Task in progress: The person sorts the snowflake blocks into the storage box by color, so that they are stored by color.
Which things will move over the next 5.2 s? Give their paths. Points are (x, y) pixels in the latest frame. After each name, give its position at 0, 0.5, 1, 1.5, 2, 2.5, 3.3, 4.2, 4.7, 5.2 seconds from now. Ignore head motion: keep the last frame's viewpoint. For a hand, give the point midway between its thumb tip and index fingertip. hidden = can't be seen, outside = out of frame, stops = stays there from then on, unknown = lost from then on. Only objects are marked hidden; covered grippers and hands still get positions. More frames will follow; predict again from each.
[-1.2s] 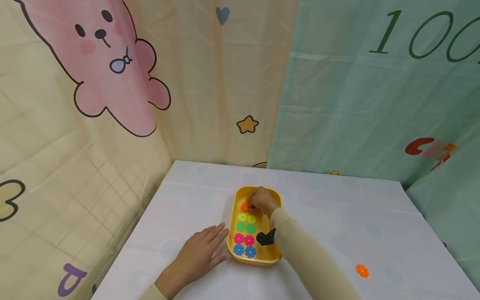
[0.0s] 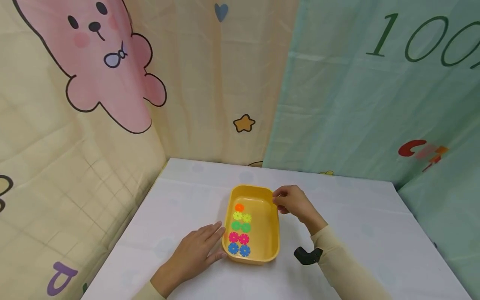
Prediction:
orange snowflake block: (355, 270) (355, 270) (355, 270) (355, 270) (354, 271) (354, 267) (329, 244) (291, 198) (271, 191) (252, 200)
right hand: (271, 200) (323, 221) (349, 245) (344, 260) (346, 264) (352, 271) (325, 239) (290, 195) (269, 189) (252, 198)

